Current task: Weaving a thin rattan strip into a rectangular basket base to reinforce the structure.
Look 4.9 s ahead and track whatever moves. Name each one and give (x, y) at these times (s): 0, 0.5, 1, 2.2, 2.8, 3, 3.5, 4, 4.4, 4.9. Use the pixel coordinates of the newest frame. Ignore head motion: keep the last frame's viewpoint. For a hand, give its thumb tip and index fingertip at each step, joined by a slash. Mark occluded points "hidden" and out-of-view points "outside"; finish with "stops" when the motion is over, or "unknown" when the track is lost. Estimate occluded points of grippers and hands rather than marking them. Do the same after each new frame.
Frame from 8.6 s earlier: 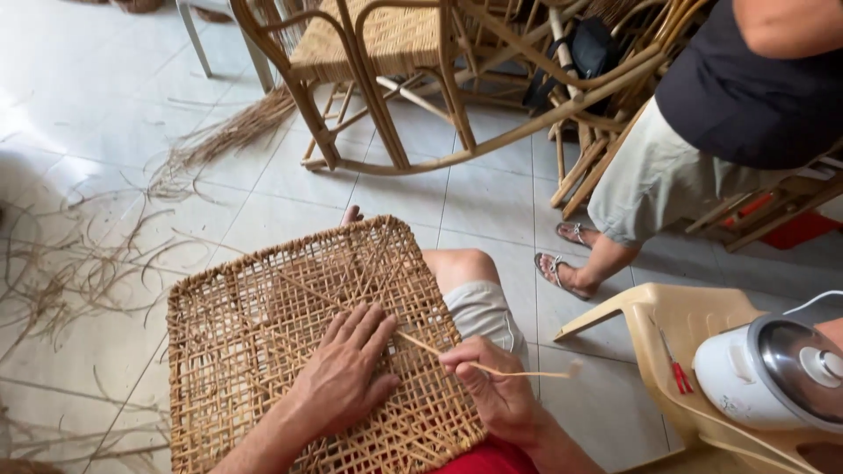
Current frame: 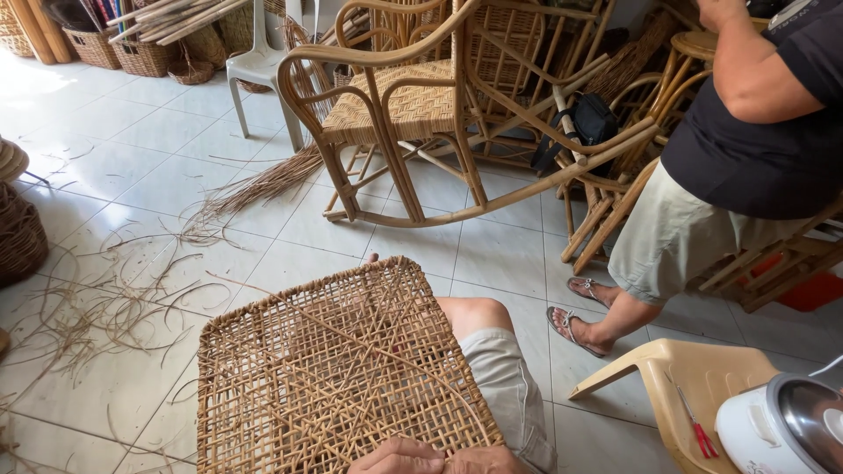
thin rattan strip: hidden hidden (424, 370) (395, 353) (406, 351) (401, 353) (413, 370) (414, 359) (398, 347) (386, 354)

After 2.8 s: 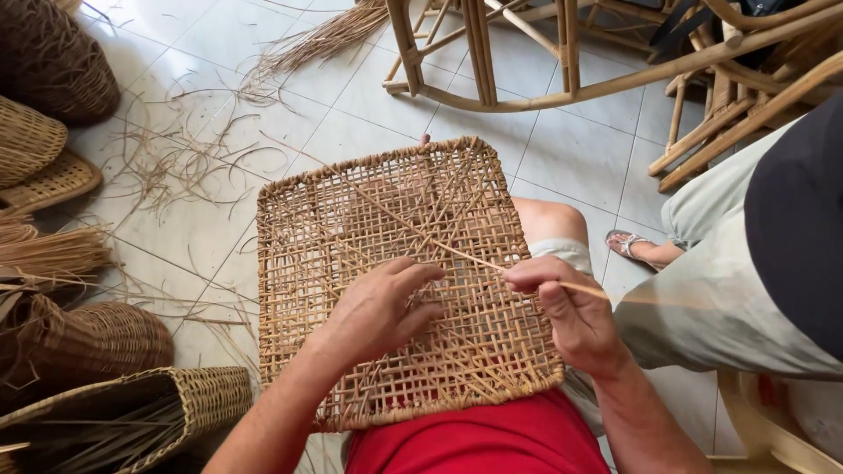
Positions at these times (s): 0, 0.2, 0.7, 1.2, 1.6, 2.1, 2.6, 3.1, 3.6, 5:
thin rattan strip: (474, 259) (466, 260) (474, 278) (480, 268) (474, 260) (452, 261) (386, 264) (382, 276) (463, 265) (415, 205)
left hand: (440, 312)/(444, 276) (437, 302)/(441, 260) (444, 282)/(443, 253) (434, 278)/(435, 239) (487, 378)/(513, 346) (454, 356)/(458, 358) (350, 328)/(365, 297) (369, 386)/(379, 345) (474, 383)/(483, 372) (453, 239)/(450, 224)
right hand: (546, 283)/(505, 277) (522, 290)/(489, 294) (521, 307)/(515, 334) (548, 291)/(523, 310) (567, 316)/(532, 304) outside/(446, 436) (481, 282)/(469, 271) (489, 275)/(477, 267) (461, 273)/(447, 249) (453, 251)/(441, 246)

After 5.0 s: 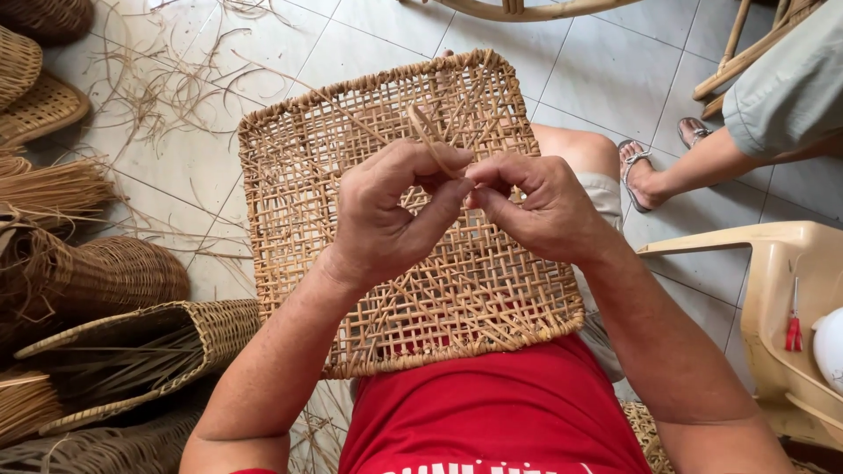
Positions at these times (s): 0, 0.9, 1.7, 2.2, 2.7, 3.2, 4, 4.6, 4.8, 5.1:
thin rattan strip: (424, 134) (397, 144) (429, 168) (420, 105) (397, 80) (391, 131) (409, 65) (417, 86) (418, 83) (413, 132)
left hand: (470, 178)/(467, 160) (437, 200)/(428, 204) (449, 213)/(442, 221) (441, 167)/(433, 165) (429, 157)/(419, 144) (429, 161)/(422, 148) (429, 153)/(428, 128) (442, 165)/(443, 147) (446, 168)/(444, 145) (438, 161)/(433, 141)
right hand: (470, 192)/(455, 186) (447, 171)/(441, 175) (449, 168)/(443, 173) (446, 164)/(442, 167) (451, 158)/(445, 160) (487, 173)/(470, 171) (476, 180)/(464, 175) (476, 186)/(467, 179) (472, 183)/(464, 182) (471, 180)/(464, 180)

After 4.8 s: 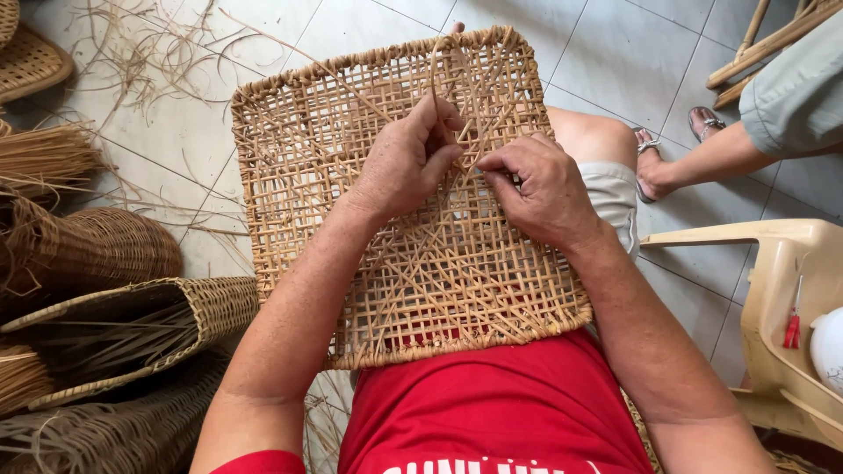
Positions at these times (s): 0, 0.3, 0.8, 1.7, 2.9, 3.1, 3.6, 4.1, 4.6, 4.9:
thin rattan strip: (435, 58) (426, 113) (426, 59) (422, 80) (450, 142) (438, 104) (446, 66) (416, 74) (410, 67) (411, 69)
left hand: (460, 153)/(459, 128) (452, 145)/(448, 123) (463, 132)/(451, 108) (434, 157)/(423, 154) (456, 186)/(448, 193) (451, 162)/(443, 168) (459, 157)/(449, 139) (447, 157)/(438, 134) (436, 149)/(432, 97) (441, 142)/(438, 96)
right hand: (486, 170)/(479, 169) (487, 167)/(479, 167) (485, 178)/(466, 166) (471, 158)/(460, 147) (455, 161)/(459, 163) (459, 161)/(459, 159) (461, 157)/(464, 153) (447, 142)/(449, 145) stops

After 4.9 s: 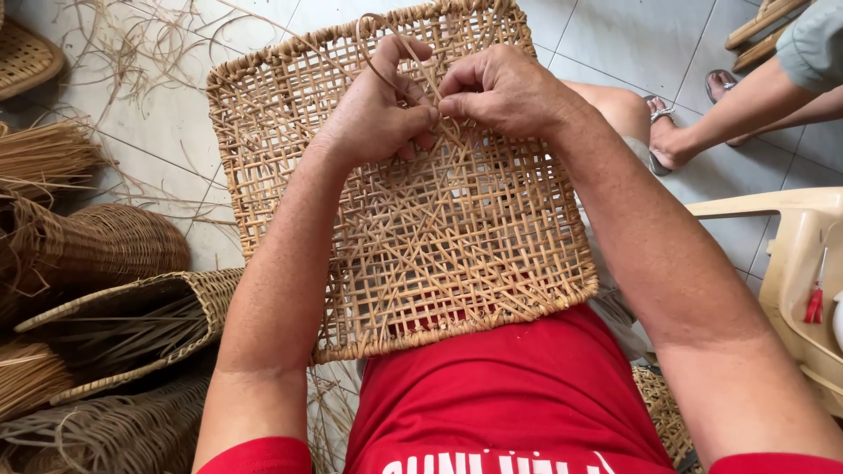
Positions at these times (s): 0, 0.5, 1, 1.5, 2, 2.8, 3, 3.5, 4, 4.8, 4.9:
thin rattan strip: (398, 34) (400, 35) (409, 43) (411, 22) (415, 21) (405, 14) (407, 17) (430, 68) (457, 117) (440, 114) (427, 93)
left hand: (436, 114)/(429, 63) (444, 118)/(437, 67) (435, 129)/(442, 77) (419, 117)/(423, 59) (425, 90)/(413, 69) (420, 93)/(414, 83) (427, 111)/(417, 102) (450, 141)/(443, 146) (466, 179)/(459, 186) (458, 161)/(456, 167) (455, 149)/(451, 157)
right hand: (444, 108)/(445, 115) (446, 112)/(444, 117) (452, 111)/(450, 122) (457, 148)/(442, 137) (440, 152)/(424, 132) (451, 139)/(443, 126) (479, 99)/(470, 86) (459, 121)/(456, 118) stops

